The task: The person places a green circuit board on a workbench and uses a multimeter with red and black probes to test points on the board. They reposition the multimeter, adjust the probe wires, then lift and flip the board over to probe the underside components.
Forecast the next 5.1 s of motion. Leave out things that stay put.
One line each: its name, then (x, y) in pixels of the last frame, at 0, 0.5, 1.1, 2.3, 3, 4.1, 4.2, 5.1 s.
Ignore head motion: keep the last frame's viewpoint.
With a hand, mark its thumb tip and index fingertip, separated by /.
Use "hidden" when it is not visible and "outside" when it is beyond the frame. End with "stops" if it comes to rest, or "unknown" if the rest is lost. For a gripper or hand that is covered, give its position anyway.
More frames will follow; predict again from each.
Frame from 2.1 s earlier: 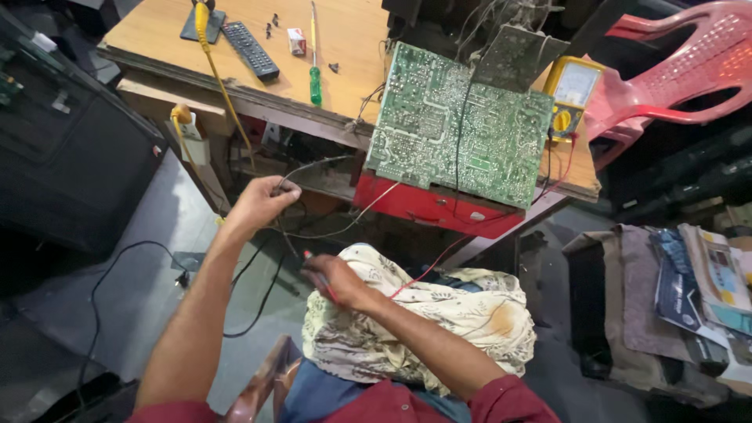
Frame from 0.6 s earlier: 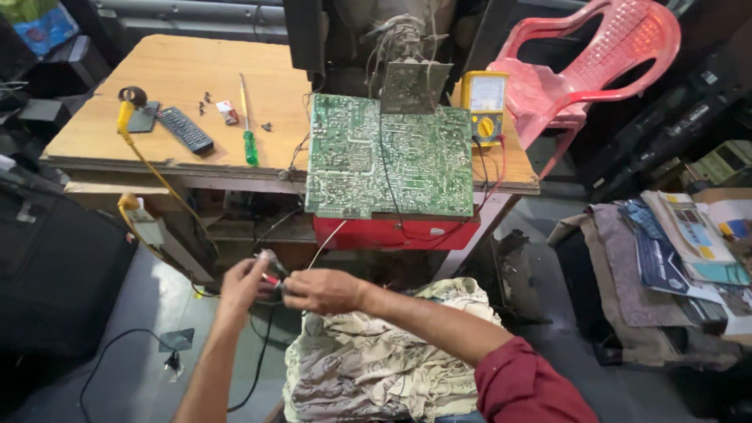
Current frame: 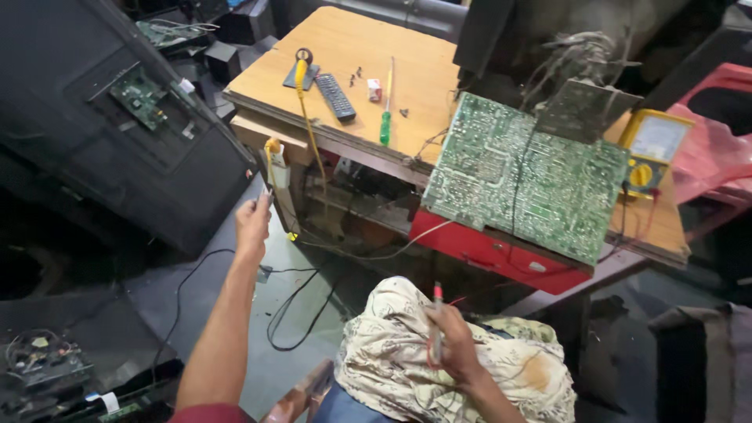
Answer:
red multimeter probe: (437, 323) (459, 339) (455, 346) (484, 356) (578, 352) (567, 369) (568, 370) (576, 369)
power cord with black plug: (262, 197) (259, 174) (262, 174) (257, 180) (270, 170) stops
left hand: (265, 191)/(268, 206) (272, 164)/(277, 171) (274, 162)/(276, 168) (260, 172)/(254, 170) (403, 329)/(396, 308) (354, 293)/(350, 294) (317, 258)/(312, 269) (272, 248)/(277, 257)
right hand: (431, 333)/(427, 313) (453, 343)/(450, 329) (450, 344)/(448, 329) (476, 350)/(487, 331) (573, 342)/(577, 329) (564, 349)/(563, 341) (564, 351)/(562, 342) (577, 347)/(575, 339)

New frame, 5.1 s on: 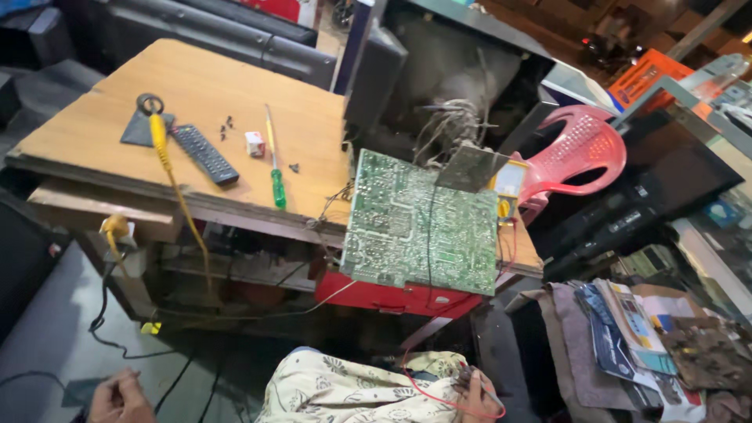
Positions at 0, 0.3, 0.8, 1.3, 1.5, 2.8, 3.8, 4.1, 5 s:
red multimeter probe: (482, 383) (486, 385) (488, 383) (489, 381) (490, 380) (495, 380) (506, 371) (501, 370) (470, 371)
left hand: (123, 361)/(133, 371) (95, 378)/(106, 383) (56, 302)/(57, 301) (115, 253)/(103, 238) (119, 257)/(108, 243) (120, 262)/(114, 247) (120, 257)/(113, 242) (122, 261)/(115, 246) (113, 260)/(119, 251)
right hand: (479, 363)/(474, 355) (485, 360)/(479, 354) (455, 332)/(448, 329) (477, 343)/(468, 342) (478, 351)/(467, 347) (485, 358)/(479, 356) (490, 351)/(484, 350) (485, 349)/(478, 349) (465, 353)/(459, 346)

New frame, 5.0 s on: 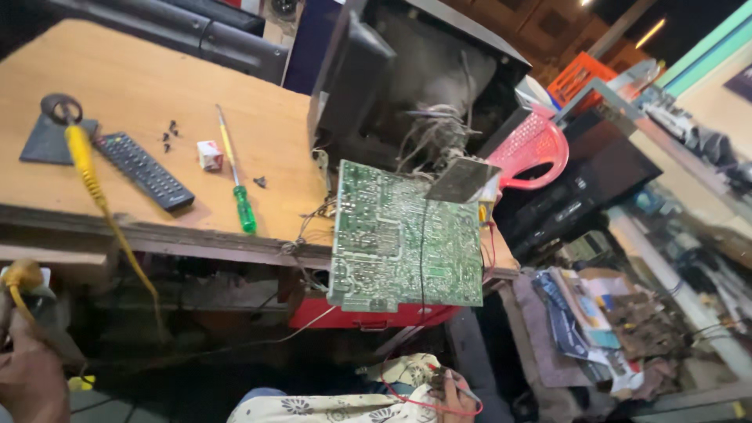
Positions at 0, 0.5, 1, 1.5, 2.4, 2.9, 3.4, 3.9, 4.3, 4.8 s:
red multimeter probe: (454, 381) (444, 394) (438, 396) (434, 392) (426, 389) (426, 388) (425, 388) (424, 387) (428, 389) (443, 396)
power cord with black plug: (14, 315) outside outside outside (14, 309) stops
left hand: (22, 313)/(30, 299) outside outside outside (326, 46)/(323, 69) (321, 60)/(327, 66) (316, 57)/(295, 43) (317, 53)/(325, 53) (302, 66)/(310, 77) (269, 278)/(257, 251)
right hand: (448, 363)/(441, 356) (436, 382)/(432, 373) (431, 386)/(426, 376) (429, 382)/(424, 372) (421, 361)/(409, 361) unknown

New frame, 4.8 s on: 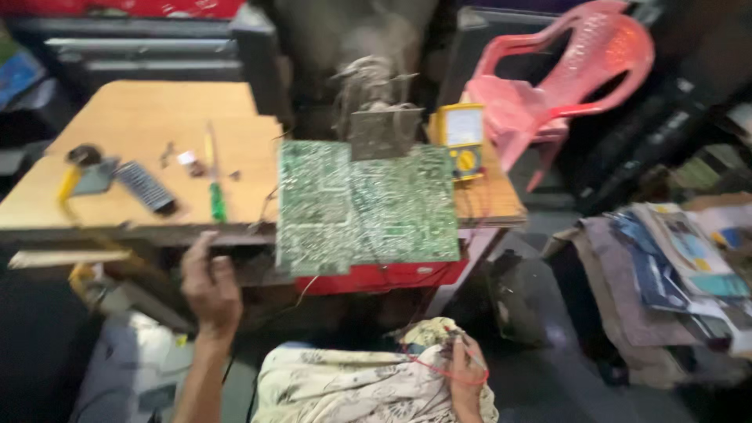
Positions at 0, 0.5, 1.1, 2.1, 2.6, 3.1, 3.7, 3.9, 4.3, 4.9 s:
red multimeter probe: (466, 351) (477, 347) (491, 249) (481, 238) (480, 233) (479, 229) stops
left hand: (220, 254)/(208, 233) (284, 289)/(263, 268) (284, 312)/(266, 292) (282, 293)/(268, 276) stops
right hand: (460, 343)/(458, 335) (469, 333)/(467, 325) (480, 235)/(481, 226) (471, 227)/(467, 223) (469, 221)/(465, 219) stops

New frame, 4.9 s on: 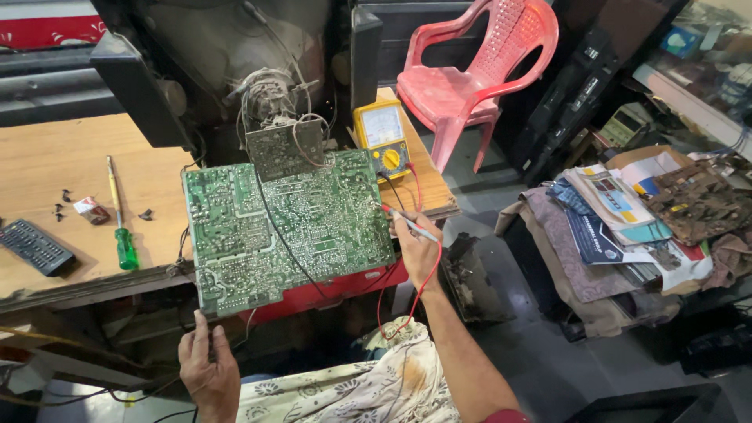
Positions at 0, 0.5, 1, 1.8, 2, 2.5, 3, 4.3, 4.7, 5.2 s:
red multimeter probe: (410, 224) (411, 223) (413, 223) (409, 217) (408, 217) (406, 219) (408, 220) (419, 233) (418, 260) (415, 259)
left hand: (220, 330)/(200, 311) (222, 328)/(200, 309) (214, 321)/(201, 309) (226, 322)/(207, 309) (303, 315)/(295, 287) (323, 284)/(326, 251) stops
right hand: (398, 216)/(395, 215) (399, 216)/(397, 213) (399, 214)/(397, 213) (394, 208)/(395, 209) (394, 208)/(395, 211) (391, 210)/(392, 214) (392, 211)/(392, 213) (405, 223)/(404, 221) (404, 250)/(404, 242) (401, 249)/(401, 242)

